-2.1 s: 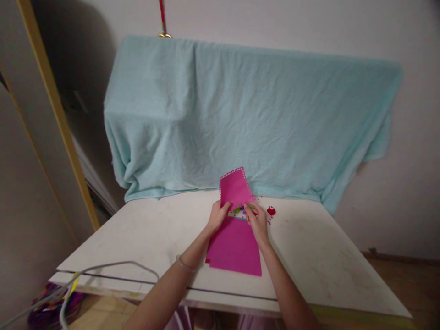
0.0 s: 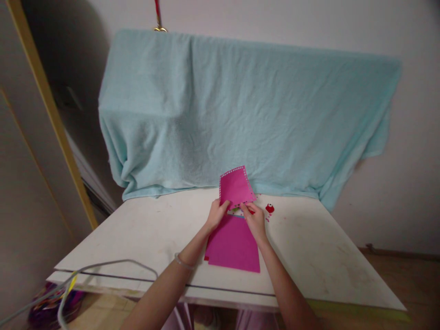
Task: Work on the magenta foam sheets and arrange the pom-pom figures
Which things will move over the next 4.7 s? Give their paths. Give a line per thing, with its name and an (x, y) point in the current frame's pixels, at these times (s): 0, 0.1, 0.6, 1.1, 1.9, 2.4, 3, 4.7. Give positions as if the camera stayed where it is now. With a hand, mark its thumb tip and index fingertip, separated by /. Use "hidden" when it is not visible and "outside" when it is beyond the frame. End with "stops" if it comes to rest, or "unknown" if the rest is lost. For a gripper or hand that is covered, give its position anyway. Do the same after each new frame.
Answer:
red googly-eyed figure: (251, 211) (251, 211) (252, 211) (252, 211) (254, 210) (255, 210) (253, 210) (291, 295)
right hand: (243, 204)/(241, 210) (243, 204)/(241, 210) (245, 204)/(243, 212) (246, 204)/(243, 210) (246, 203)/(245, 207) (247, 203)/(247, 206) (245, 203)/(246, 207) (256, 255)/(244, 247)

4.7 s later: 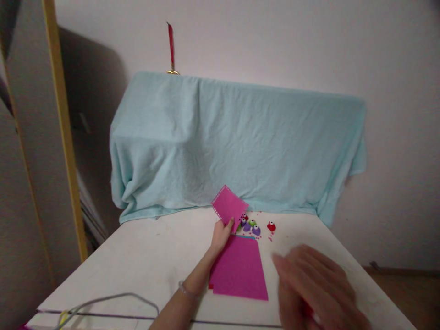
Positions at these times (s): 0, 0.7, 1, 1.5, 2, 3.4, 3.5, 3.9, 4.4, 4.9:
red googly-eyed figure: (308, 310) (253, 231) (258, 229) (258, 228) (258, 228) (257, 228) (257, 228) (253, 230) stops
right hand: (271, 274)/(260, 266) (249, 225)/(246, 225) (255, 223)/(254, 223) (256, 224)/(256, 223) (256, 224)/(255, 224) (254, 225)/(254, 222) (253, 225)/(254, 220) (246, 227)/(251, 229) stops

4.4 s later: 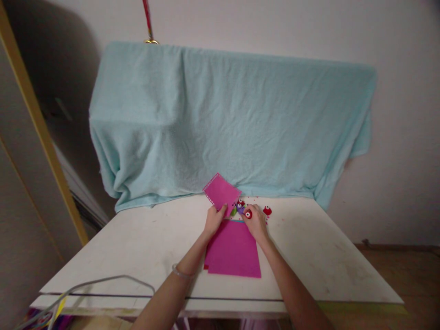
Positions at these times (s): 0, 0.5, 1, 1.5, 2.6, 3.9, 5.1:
red googly-eyed figure: (248, 214) (248, 214) (247, 214) (247, 214) (247, 214) (246, 214) (259, 203)
right hand: (245, 214)/(245, 213) (245, 214)/(245, 213) (245, 214)/(245, 213) (244, 214)/(245, 213) (244, 215)/(244, 213) (244, 215)/(244, 213) (255, 204)/(258, 200)

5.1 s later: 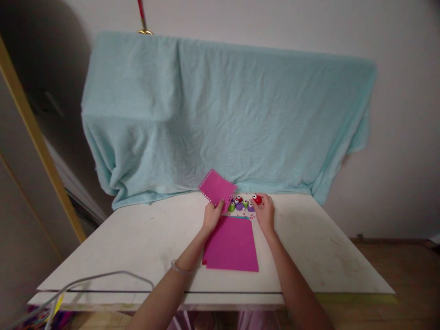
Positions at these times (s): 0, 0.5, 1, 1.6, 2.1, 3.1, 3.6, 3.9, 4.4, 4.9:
green googly-eyed figure: (231, 207) (231, 207) (231, 207) (231, 207) (230, 208) (240, 200) (238, 202) (239, 201) (244, 198) (248, 202)
right hand: (253, 200)/(256, 196) (257, 203)/(258, 200) (258, 205)/(255, 201) (242, 209)/(238, 199) (236, 213)/(229, 202) (241, 203)/(247, 192) (239, 205)/(243, 195) (240, 205)/(240, 197) (244, 202)/(246, 194) (244, 201)/(245, 201)

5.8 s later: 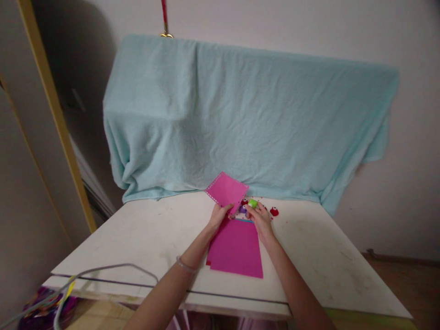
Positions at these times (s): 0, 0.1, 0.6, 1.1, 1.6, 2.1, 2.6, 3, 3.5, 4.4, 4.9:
right hand: (248, 207)/(250, 204) (248, 207)/(250, 205) (250, 205)/(252, 206) (243, 209)/(245, 205) (251, 205)/(251, 208) (253, 203)/(251, 201) stops

